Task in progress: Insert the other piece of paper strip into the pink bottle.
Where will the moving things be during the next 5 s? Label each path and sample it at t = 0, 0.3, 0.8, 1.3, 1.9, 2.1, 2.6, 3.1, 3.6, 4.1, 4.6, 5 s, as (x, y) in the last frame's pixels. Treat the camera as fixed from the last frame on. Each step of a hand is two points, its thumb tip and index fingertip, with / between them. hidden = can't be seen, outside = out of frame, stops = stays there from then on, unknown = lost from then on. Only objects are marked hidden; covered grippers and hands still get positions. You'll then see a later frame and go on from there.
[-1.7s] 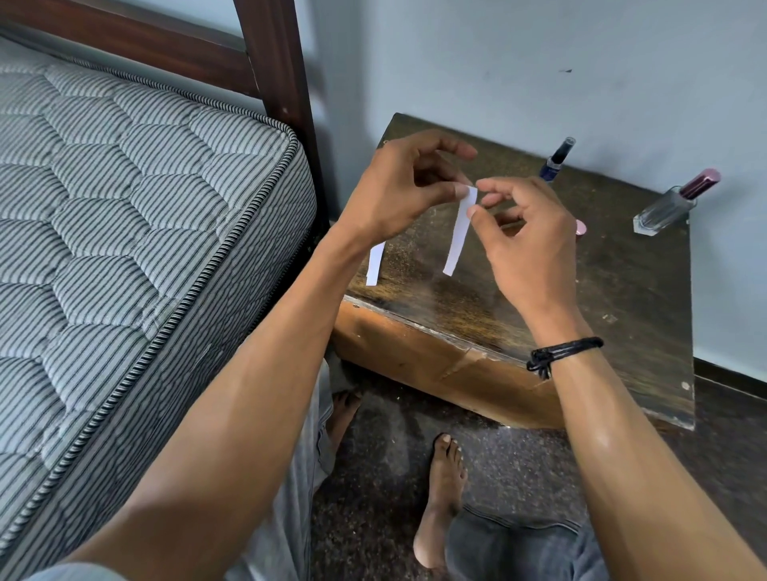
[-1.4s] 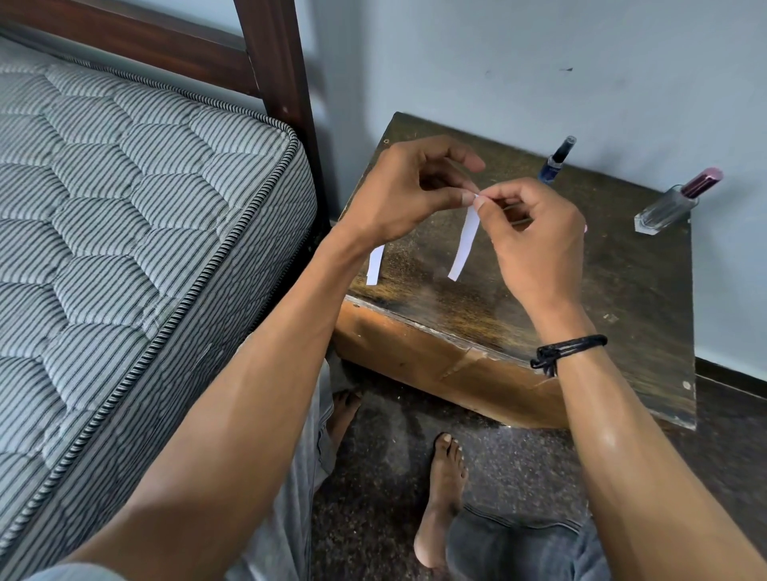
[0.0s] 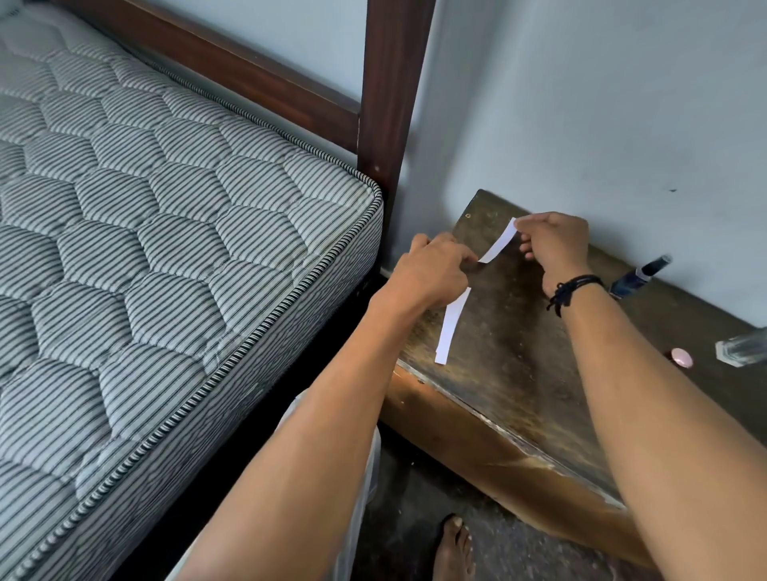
pink perfume bottle: (675, 361) (675, 361) (675, 361) (675, 361) (675, 361) (675, 361) (664, 376) (590, 296) (544, 213) (532, 205) stops
left hand: (447, 274)/(474, 259) (454, 273)/(484, 259) (486, 280)/(492, 261) (488, 285)/(490, 265) (506, 275)/(504, 260) (526, 283)/(526, 276) (517, 274)/(522, 273) (507, 255)/(514, 250) (491, 265)/(498, 223) (488, 255)/(504, 214) (490, 249)/(503, 214) (491, 249)/(501, 214)
right hand: (517, 227)/(514, 228) (514, 226)/(512, 227) (515, 225)/(516, 226) (518, 222)/(517, 225) (537, 335)/(536, 332) (563, 389)/(567, 389) (599, 366)/(626, 368) (548, 302)/(560, 299) (523, 226)/(531, 222) (517, 217)/(526, 219) (515, 221)/(523, 222) (510, 225)/(527, 220)

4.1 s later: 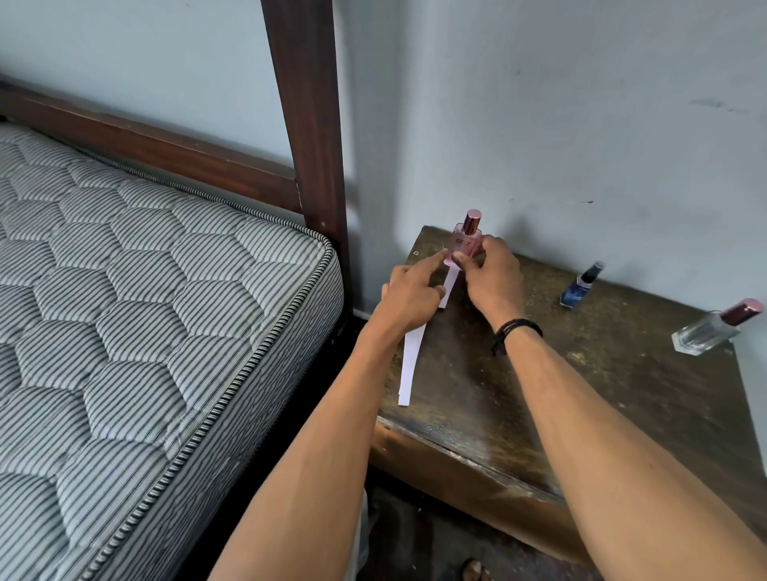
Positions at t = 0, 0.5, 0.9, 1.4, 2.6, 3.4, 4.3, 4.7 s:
left hand: (436, 292)/(445, 250) (437, 286)/(444, 250) (439, 285)/(443, 251) (416, 263)/(420, 241) (372, 387)/(381, 365) (419, 454)/(420, 407) (374, 380)/(384, 334) (399, 330)/(409, 304)
right hand: (458, 251)/(468, 250) (457, 254)/(466, 254) (453, 259)/(469, 251) (457, 333)/(469, 313) (463, 438)/(468, 423) (488, 489)/(489, 475) (443, 436)/(439, 431) (395, 407)/(405, 369)

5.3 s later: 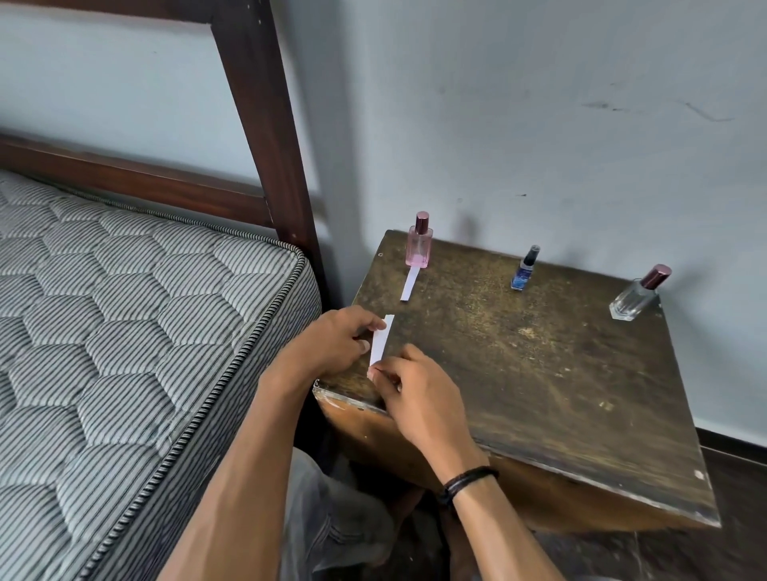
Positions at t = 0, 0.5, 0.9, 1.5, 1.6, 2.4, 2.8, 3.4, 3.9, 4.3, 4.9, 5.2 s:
white paper strip: (380, 343) (380, 343) (380, 343) (380, 343) (380, 343) (380, 343) (380, 343) (380, 343) (380, 343) (381, 350) (393, 341) (397, 322)
left hand: (363, 344)/(382, 324) (362, 349)/(382, 328) (360, 353)/(382, 329) (367, 345)/(385, 325) (361, 344)/(382, 327) (369, 368)/(381, 327) (369, 376)/(379, 329) (361, 363)/(378, 327) (363, 362)/(378, 327) (364, 365)/(379, 326) (379, 318)/(382, 311) (390, 335)/(395, 318)
right hand: (370, 367)/(369, 364) (371, 368)/(372, 367) (377, 374)/(374, 376) (381, 373)/(374, 369) (380, 371)/(369, 365) (380, 372)/(376, 362) (387, 373)/(376, 369) (362, 384)/(378, 370) (380, 378)/(377, 365) (386, 371)/(378, 361) (398, 339)/(401, 320) (393, 346)/(389, 326)

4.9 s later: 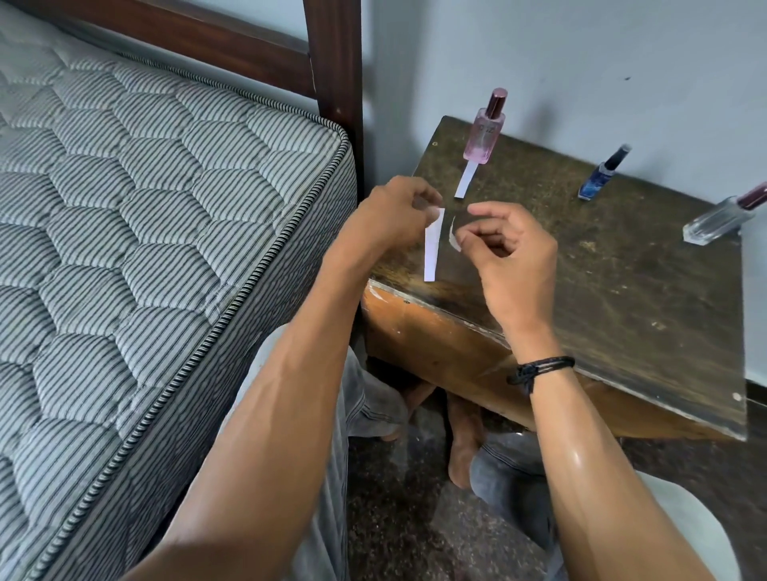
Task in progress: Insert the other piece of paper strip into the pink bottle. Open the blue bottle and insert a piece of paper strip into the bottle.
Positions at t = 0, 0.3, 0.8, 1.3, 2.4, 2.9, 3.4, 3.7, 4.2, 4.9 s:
white paper strip: (453, 235) (459, 215) (499, 235) (540, 249) (522, 284) stops
small blue spray bottle: (600, 176) (600, 176) (600, 176) (600, 176) (600, 176) (600, 176) (606, 172) (605, 172) (586, 191) (534, 249)
small clear bottle cap: (621, 152) (621, 152) (621, 152) (621, 152) (621, 152) (621, 152) (624, 151) (622, 153) (604, 170) (531, 225)
left hand: (438, 210)/(439, 204) (449, 230)/(455, 212) (494, 246)/(488, 205) (497, 296)/(509, 242) (479, 267)/(493, 246) (503, 264)/(509, 246) (520, 260)/(518, 242) (519, 260)/(516, 245) (515, 241)/(517, 230) (530, 221)/(533, 211)
right hand: (461, 232)/(469, 210) (456, 239)/(458, 215) (515, 218)/(517, 214) (561, 228)/(565, 226) (543, 246)/(543, 252) (572, 214)/(581, 210) (581, 180)/(617, 172) (586, 175)/(600, 176) (564, 197)/(577, 195) (518, 256)/(521, 250)

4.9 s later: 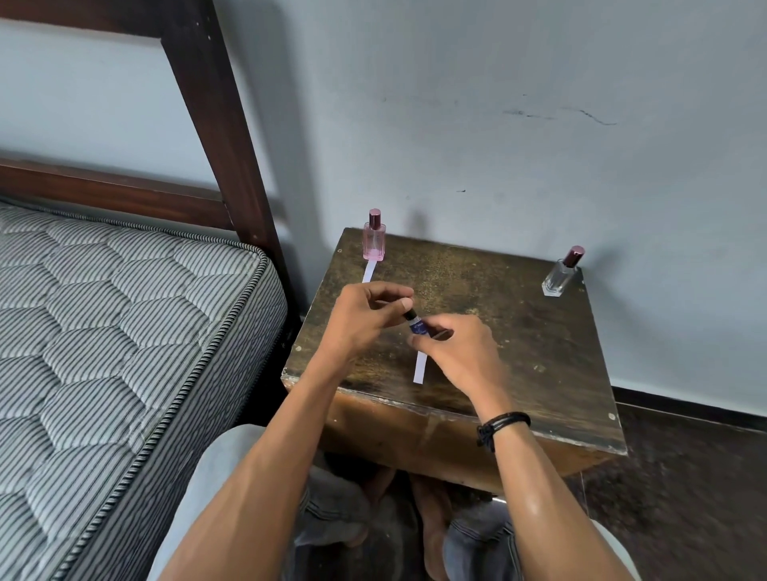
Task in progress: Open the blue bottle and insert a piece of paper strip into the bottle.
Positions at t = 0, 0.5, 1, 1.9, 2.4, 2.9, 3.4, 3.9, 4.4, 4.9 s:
small blue spray bottle: (418, 326) (411, 328) (406, 324) (408, 322) (435, 319) (446, 360) (440, 351) (438, 358) stops
small clear bottle cap: (406, 309) (400, 309) (393, 301) (351, 280) (369, 308) (385, 332) hidden hidden hidden hidden
left hand: (409, 305)/(410, 297) (401, 306)/(403, 295) (396, 300)/(397, 279) (354, 286)/(350, 268) (388, 331)/(396, 320) (388, 338)/(400, 324) (422, 367)/(423, 330) stops
right hand: (410, 334)/(413, 327) (404, 343)/(411, 333) (401, 340)/(405, 332) (403, 337)/(407, 325) (429, 322)/(443, 274) (438, 361)/(429, 330) (428, 351)/(422, 339) stops

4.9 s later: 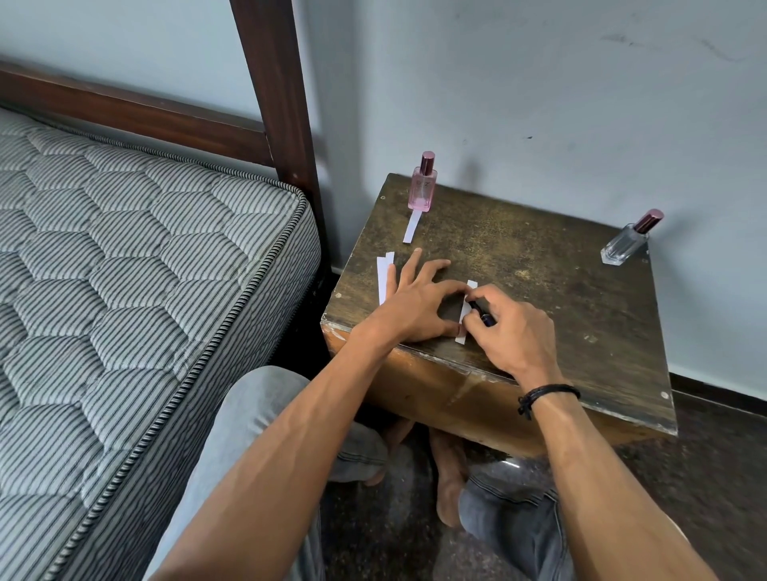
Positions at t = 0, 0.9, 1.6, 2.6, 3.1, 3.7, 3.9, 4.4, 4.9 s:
small blue spray bottle: (484, 315) (483, 310) (480, 308) (484, 305) (504, 294) (487, 294) (484, 292) (475, 292) (474, 294)
small clear bottle cap: hidden hidden hidden hidden (430, 288) (430, 288) (444, 265) (475, 261) (479, 272)
left hand: (464, 329)/(469, 287) (455, 329)/(463, 287) (455, 329)/(460, 283) (456, 331)/(460, 282) (455, 308)/(455, 274) (433, 285)/(437, 279) (448, 263)/(449, 256) (472, 265)/(478, 249) (473, 274)/(484, 258)
right hand: (468, 308)/(471, 299) (466, 306)/(467, 293) (464, 304)/(465, 292) (465, 301)/(465, 287) (494, 274)/(488, 259) (478, 286)/(482, 272) (475, 289)/(476, 279) (466, 293)/(468, 283) (465, 302)/(467, 287)

